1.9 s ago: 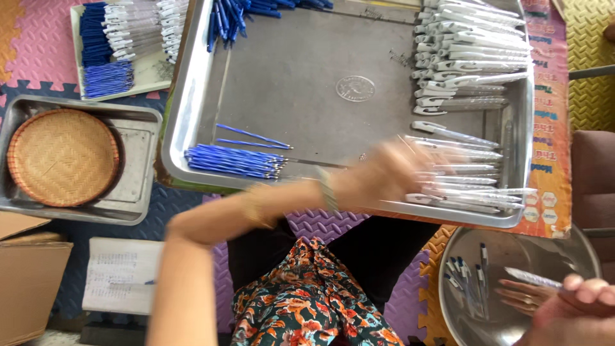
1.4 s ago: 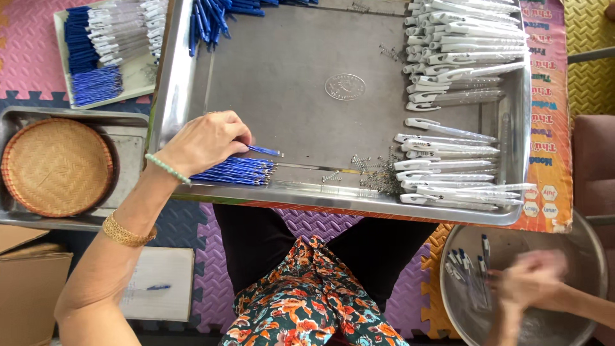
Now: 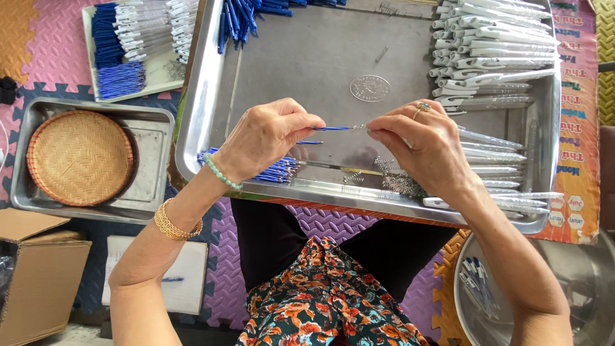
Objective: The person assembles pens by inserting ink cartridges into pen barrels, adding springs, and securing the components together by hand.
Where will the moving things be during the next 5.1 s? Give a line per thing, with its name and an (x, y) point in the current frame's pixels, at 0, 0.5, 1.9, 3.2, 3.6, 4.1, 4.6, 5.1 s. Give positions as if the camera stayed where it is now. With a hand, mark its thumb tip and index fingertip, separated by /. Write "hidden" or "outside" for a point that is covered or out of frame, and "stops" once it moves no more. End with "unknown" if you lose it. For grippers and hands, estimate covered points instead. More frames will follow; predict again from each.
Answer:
white and clear pen barrel: (483, 137) (483, 137) (447, 127) (231, 101) (256, 98) (301, 120) (322, 138) (326, 151)
blue pen plunger: hidden hidden hidden hidden (296, 17) (349, 57) (364, 90) (369, 102)
small metal spring: (360, 127) (361, 131) (342, 128) hidden hidden hidden hidden hidden
left hand: (312, 128)/(322, 125) (311, 127)/(321, 127) (326, 127)/(325, 123) (241, 90)/(246, 74) (277, 111)/(271, 85) (304, 124)/(317, 84) (319, 140)/(342, 108) (326, 144)/(355, 121)
right hand: (374, 131)/(372, 128) (377, 136)/(375, 133) (452, 137)/(447, 123) (293, 28)/(287, 7) (319, 42)/(309, 26) (348, 44)/(346, 37) (364, 90)/(353, 79) (369, 105)/(366, 85)

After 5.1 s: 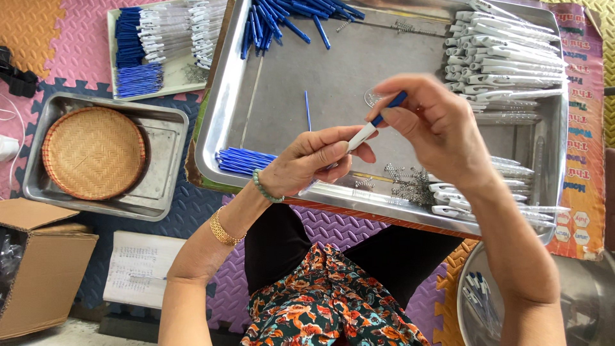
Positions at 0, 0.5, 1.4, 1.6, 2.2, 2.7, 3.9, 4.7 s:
white and clear pen barrel: (344, 154) (358, 142) (373, 159) (371, 159) (385, 157) (400, 159) (436, 189) hidden
blue pen plunger: (388, 109) (397, 116) (411, 129) (409, 127) (413, 138) hidden hidden hidden
left hand: (343, 148)/(371, 128) (355, 137)/(380, 118) (373, 149)/(401, 134) (371, 148)/(398, 132) (379, 150)/(406, 137) (392, 151)/(417, 145) (424, 194)/(439, 192) (298, 119)/(297, 113)
right hand: (388, 112)/(386, 93) (396, 122)/(383, 107) (420, 111)/(415, 114) (424, 111)/(418, 110) (415, 128)/(409, 130) (435, 150)/(426, 134) (470, 175)/(452, 175) outside

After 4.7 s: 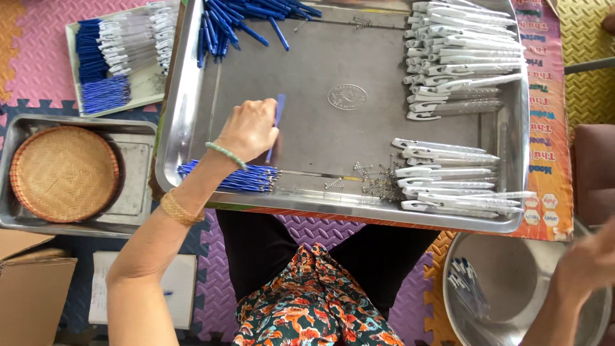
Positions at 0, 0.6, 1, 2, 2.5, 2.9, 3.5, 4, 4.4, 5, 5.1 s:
blue ink cartridge: (275, 128) (246, 78) (238, 55) (249, 76) (260, 76) (259, 72) hidden hidden hidden hidden hidden
small metal spring: hidden hidden (297, 95) (290, 111) (295, 110) (303, 107) hidden hidden hidden hidden hidden
white and clear pen barrel: hidden hidden hidden hidden (477, 87) (345, 132) (271, 105) (244, 99) (291, 111) (300, 126) (304, 126)
blue pen plunger: (279, 34) (279, 34) (279, 34) (279, 34) (279, 34) (279, 34) (279, 34) (288, 42) (324, 43) (335, 72) (336, 75)
left hand: (270, 126)/(268, 121) (251, 86)/(253, 73) (248, 58)/(248, 53) (256, 82)/(259, 71) (270, 83)/(272, 71) (272, 81)/(274, 65) (271, 97)/(270, 75) (244, 81)/(256, 61) (296, 110)/(307, 79) (303, 122)/(318, 91) (304, 123)/(321, 92)
right hand: (606, 220)/(601, 224) (316, 30)/(323, 30) (302, 97)/(304, 98) (308, 107)/(308, 98) (459, 105)/(466, 88) (334, 144)/(342, 125) (276, 127)/(274, 95) (298, 47)/(297, 41) (318, 52)/(325, 30) (327, 69)/(334, 72) (327, 73)/(332, 74)

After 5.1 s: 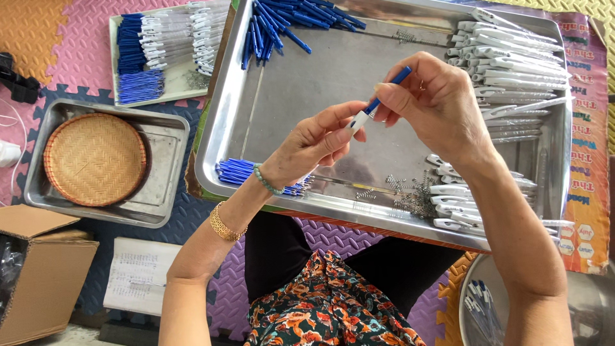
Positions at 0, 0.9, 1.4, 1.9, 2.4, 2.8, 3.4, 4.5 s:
white and clear pen barrel: (344, 136) (345, 153) (369, 142) (599, 234) (486, 321) hidden hidden hidden
blue pen plunger: (387, 90) (397, 103) (400, 90) hidden hidden hidden hidden hidden
blue ink cartridge: hidden hidden hidden hidden hidden (276, 169) (284, 144) (329, 157)
blue ink cartridge: hidden hidden hidden hidden hidden hidden (282, 141) (266, 126)
left hand: (346, 133)/(364, 104) (352, 134)/(377, 118) (378, 122)/(402, 98) (475, 207)/(503, 164) (281, 164)/(279, 165) (277, 171)/(275, 168) (286, 153)/(282, 147) (327, 154)/(330, 155)
right hand: (378, 88)/(382, 89) (390, 97)/(401, 80) (397, 140)/(414, 89) (554, 245)/(576, 232) (488, 320)/(498, 325) (536, 124)/(531, 111) (425, 76)/(420, 68) (375, 164)/(369, 160)

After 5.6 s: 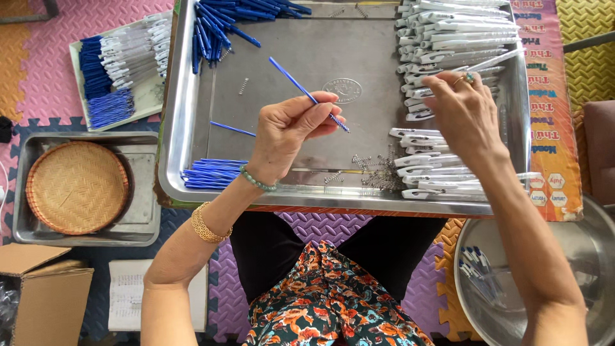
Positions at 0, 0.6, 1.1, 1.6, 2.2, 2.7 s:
blue ink cartridge: (308, 94) (289, 81) (289, 82) hidden hidden hidden
small metal spring: (343, 126) (336, 111) hidden hidden hidden hidden
white and clear pen barrel: (452, 86) (362, 124) (340, 125) (285, 116) (249, 110) (289, 125)
blue pen plunger: hidden hidden hidden hidden (295, 18) (320, 62)
left hand: (328, 108)/(333, 97) (313, 92)/(317, 78) (315, 101)/(317, 84) (300, 121)/(287, 79) (251, 106)/(257, 81) (291, 126)/(302, 90)
right hand: (423, 99)/(419, 83) (350, 126)/(356, 116) (331, 126)/(338, 116) (313, 70)/(319, 56) (315, 28)/(314, 24) (331, 47)/(332, 48)

